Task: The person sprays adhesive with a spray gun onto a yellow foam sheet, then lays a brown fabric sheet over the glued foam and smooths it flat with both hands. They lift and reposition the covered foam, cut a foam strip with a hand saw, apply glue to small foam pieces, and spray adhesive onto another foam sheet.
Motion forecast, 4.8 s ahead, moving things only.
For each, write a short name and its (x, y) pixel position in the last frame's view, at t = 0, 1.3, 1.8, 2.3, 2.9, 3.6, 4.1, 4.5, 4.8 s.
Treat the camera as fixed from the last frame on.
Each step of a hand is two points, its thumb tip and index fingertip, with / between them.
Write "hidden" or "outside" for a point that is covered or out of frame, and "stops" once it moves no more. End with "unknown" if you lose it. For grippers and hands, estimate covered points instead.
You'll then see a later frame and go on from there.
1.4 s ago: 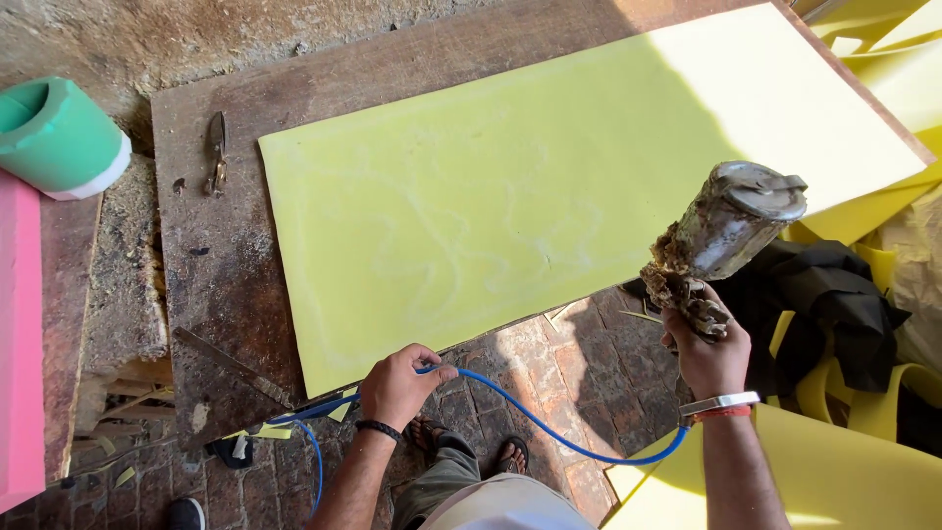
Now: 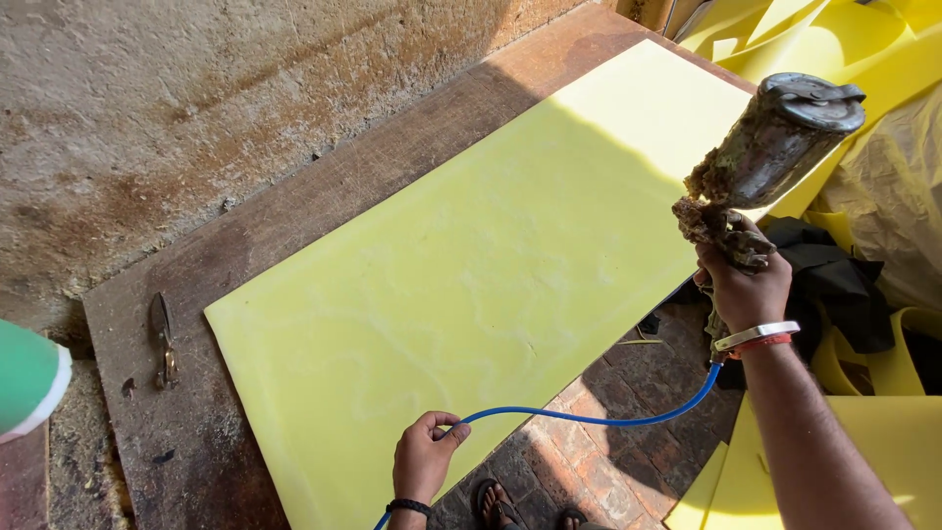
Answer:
glue-crusted metal spray gun: (743, 184) (781, 120) (753, 88) (823, 22) (840, 106) (819, 31) (831, 111) (662, 126) (568, 189)
blue air hose: (493, 411) (627, 317) (655, 286) (685, 261) (724, 257) (691, 255) (728, 258) (632, 324) (600, 391)
left hand: (466, 428)/(455, 428) (614, 325)/(593, 323) (647, 295)/(625, 300) (681, 275)/(664, 283) (715, 259)/(689, 261) (685, 263)/(664, 268) (719, 260)/(686, 258) (628, 333)/(606, 337) (597, 410)/(571, 418)
right hand: (701, 244)/(721, 212) (778, 170)/(779, 154) (762, 136)/(752, 115) (809, 68)/(809, 47) (853, 148)/(836, 130) (819, 77)/(817, 56) (847, 149)/(827, 130) (689, 164)/(685, 164) (609, 220)/(596, 216)

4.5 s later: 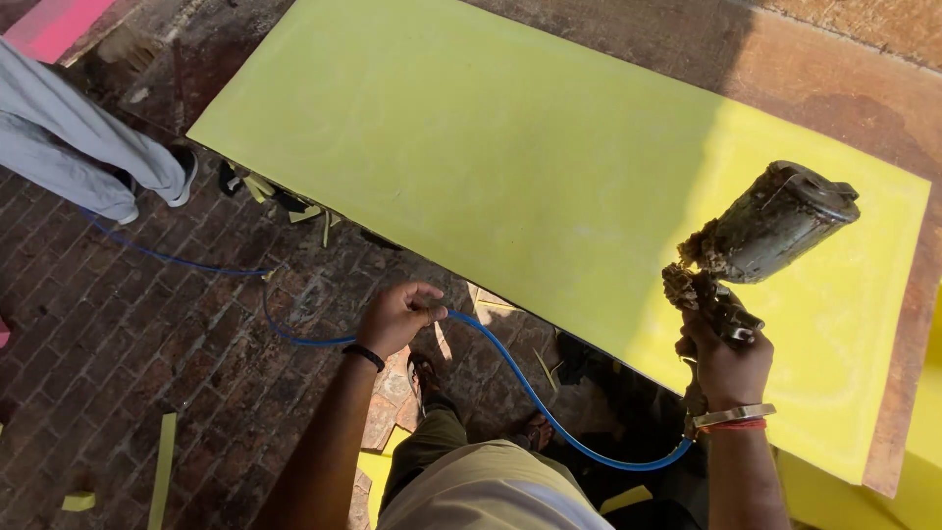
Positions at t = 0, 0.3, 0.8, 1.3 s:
glue-crusted metal spray gun: (729, 262) (564, 182) (467, 99) (403, 50)
blue air hose: (462, 318) (381, 304) (287, 269) (252, 234)
left hand: (447, 314)/(440, 297) (358, 303)/(347, 286) (268, 271)/(258, 258) (231, 236)/(223, 229)
right hand: (689, 318)/(690, 315) (551, 244)/(555, 231) (453, 163)/(467, 138) (391, 109)/(402, 87)

